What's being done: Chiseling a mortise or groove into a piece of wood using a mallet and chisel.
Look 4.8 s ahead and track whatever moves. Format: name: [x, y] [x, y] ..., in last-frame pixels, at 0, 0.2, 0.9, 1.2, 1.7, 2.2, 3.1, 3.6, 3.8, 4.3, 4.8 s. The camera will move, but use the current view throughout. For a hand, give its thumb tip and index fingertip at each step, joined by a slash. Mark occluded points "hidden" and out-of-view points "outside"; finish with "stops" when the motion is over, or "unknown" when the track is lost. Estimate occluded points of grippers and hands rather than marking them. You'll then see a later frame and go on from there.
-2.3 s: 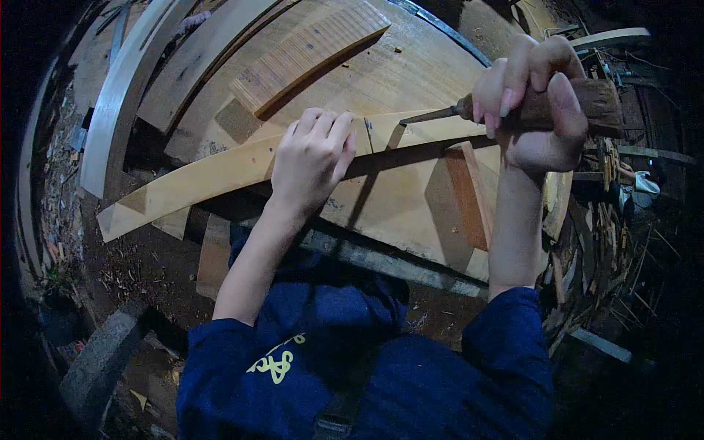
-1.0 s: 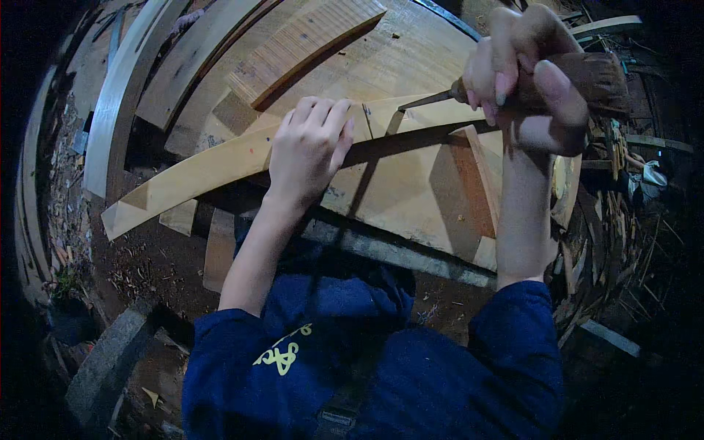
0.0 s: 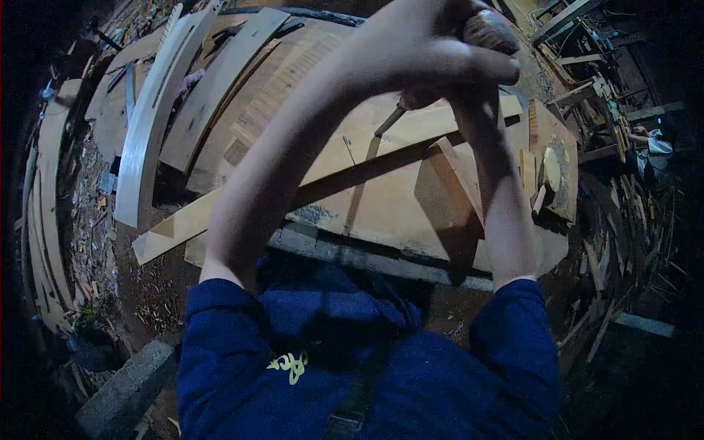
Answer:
wood-handled chisel: [440, 77] [434, 54] [438, 68] [445, 72] [435, 53] [432, 52] [443, 51] [464, 66] [457, 62] [443, 53] [432, 53]
reddish wooden mallet block: [458, 185] [458, 185] [488, 162] [632, 60] hidden outside hidden hidden outside hidden hidden
left hand: [516, 73]/[497, 62] [494, 67]/[480, 65] [474, 84]/[455, 85] [483, 93]/[461, 93] [479, 67]/[457, 68] [483, 69]/[458, 71] [489, 68]/[462, 70] [494, 88]/[469, 87] [489, 81]/[464, 83] [491, 69]/[463, 69] [480, 66]/[455, 64]
right hand: [429, 86]/[427, 51] [450, 128]/[456, 103] [492, 194]/[493, 169] [613, 127]/[643, 81] unknown

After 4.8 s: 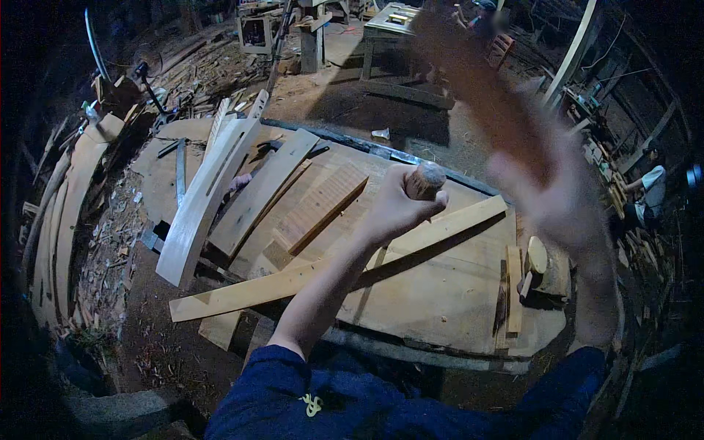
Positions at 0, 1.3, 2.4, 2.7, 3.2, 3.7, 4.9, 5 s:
wood-handled chisel: [418, 189] [406, 185] [393, 198] [394, 198] [410, 202] [409, 197] [405, 199] [403, 197]
reddish wooden mallet block: [484, 93] [440, 140] [452, 199] stops
left hand: [450, 195]/[435, 195] [436, 193]/[422, 193] [419, 205]/[407, 204] [413, 195]/[402, 199] [434, 208]/[420, 207] [432, 201]/[420, 200] [428, 198]/[417, 203] [426, 196]/[413, 202]
right hand: [495, 180]/[496, 114] [467, 198]/[467, 147] [440, 207]/[442, 204] stops

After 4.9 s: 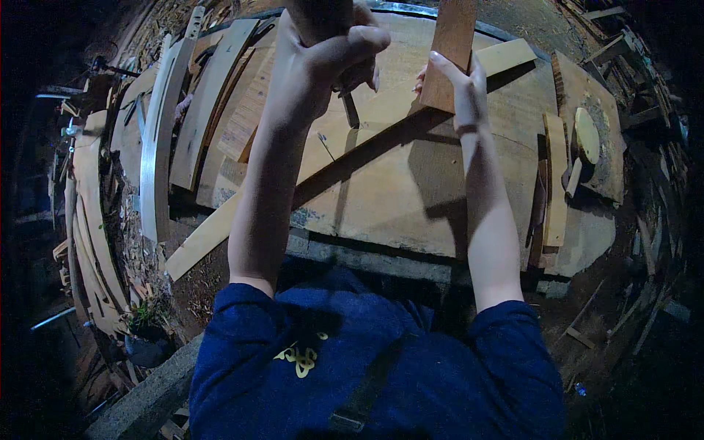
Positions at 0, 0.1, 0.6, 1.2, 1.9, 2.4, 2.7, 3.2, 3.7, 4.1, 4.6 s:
wood-handled chisel: [330, 46] [324, 44] [318, 43] [334, 46] [357, 34] [349, 28] [342, 25] [307, 36] [198, 128] [214, 125] [237, 104]
reddish wooden mallet block: [451, 46] [451, 47] [451, 47] [451, 47] hidden outside outside hidden [418, 31] [418, 29] [416, 35]
left hand: [371, 34]/[360, 48] [364, 32]/[351, 48] [353, 25]/[338, 43] [372, 34]/[361, 39] [403, 40]/[384, 32] [399, 39]/[381, 35] [383, 31]/[368, 29] [344, 33]/[338, 31] [180, 108]/[189, 102] [207, 92]/[207, 90] [238, 84]/[236, 72]

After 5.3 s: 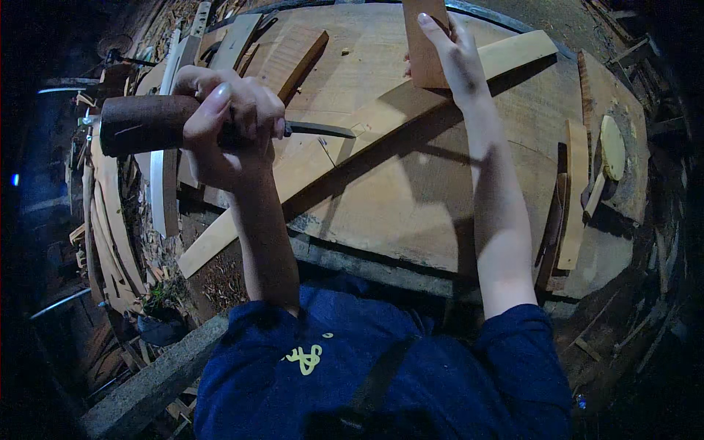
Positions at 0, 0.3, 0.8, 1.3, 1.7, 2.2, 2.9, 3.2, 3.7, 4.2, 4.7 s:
wood-handled chisel: [215, 124] [214, 128] [217, 114] [221, 117] [248, 81] [338, 69] [320, 58] [325, 59] [325, 56] [332, 47] [331, 54]
reddish wooden mallet block: [427, 31] [428, 31] [428, 32] [429, 31] outside hidden hidden [142, 24] hidden hidden outside
left hand: [205, 105]/[214, 89] [198, 105]/[206, 95] [222, 87]/[223, 71] [260, 97]/[249, 73] [293, 67]/[285, 70] [377, 64]/[347, 78] [357, 56]/[346, 76] [373, 58]/[353, 67] [367, 65]/[339, 76] [366, 62]/[341, 70] [380, 65]/[354, 69]
right hand: [424, 14]/[418, 12] [423, 12]/[419, 9] [425, 14]/[418, 12] [425, 19]/[416, 20] outside unknown

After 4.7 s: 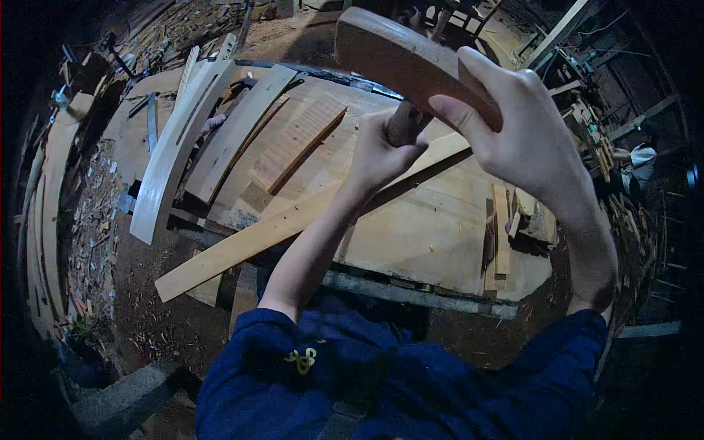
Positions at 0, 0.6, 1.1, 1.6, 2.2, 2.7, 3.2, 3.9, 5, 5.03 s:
wood-handled chisel: [400, 130] [308, 225] [323, 221] [306, 189] [374, 225] [387, 167] [435, 172] [379, 167] [380, 212] [379, 214]
reddish wooden mallet block: [416, 66] [471, 166] [467, 169] [465, 171] [471, 169] [452, 168] [454, 173] [462, 160] [472, 176] [471, 176]
left hand: [426, 143]/[409, 142] [320, 230]/[314, 230] [338, 230]/[327, 229] [327, 177]/[319, 182] [408, 207]/[394, 209] [420, 185]/[398, 179] [438, 198]/[440, 179] [398, 188]/[384, 181] [397, 229]/[389, 207] [396, 229]/[387, 208]
right hand: [447, 101]/[460, 80] [475, 163]/[470, 161] [476, 162]/[465, 166] [474, 164]/[462, 170] [468, 166]/[473, 168] [452, 161]/[450, 158] [460, 162]/[461, 159] [468, 157]/[465, 154] [476, 172]/[480, 172] [477, 173]/[479, 173]

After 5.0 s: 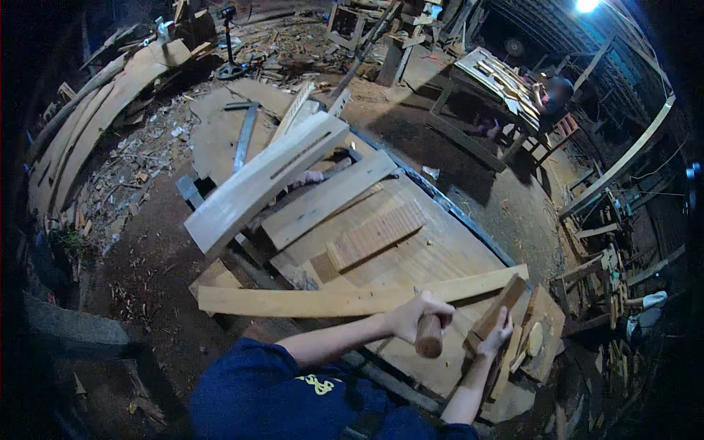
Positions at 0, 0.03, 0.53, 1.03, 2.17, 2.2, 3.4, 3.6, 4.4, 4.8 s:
wood-handled chisel: [429, 328] [428, 328] [349, 298] [329, 291] [440, 270] [439, 267] [409, 270] [420, 269] [438, 319] [435, 348]
reddish wooden mallet block: [498, 310] [498, 310] [491, 314] [453, 290] [471, 288] stops
long pale marked plank: [377, 300] [377, 300] [377, 300] [393, 294] [397, 286] [396, 286] [389, 302] [390, 306] stops
left hand: [438, 345]/[437, 326] [437, 345]/[435, 326] [382, 294]/[374, 294] [360, 286]/[349, 288] [462, 263]/[448, 266] [461, 261]/[447, 265] [432, 261]/[417, 268] [439, 260]/[423, 268] [462, 309]/[450, 307] [455, 343]/[449, 337]
right hand: [504, 308]/[505, 308] [505, 310]/[505, 308] [490, 313]/[492, 314] [452, 291]/[465, 288] [479, 286]/[474, 285] [477, 285]/[473, 285] stops

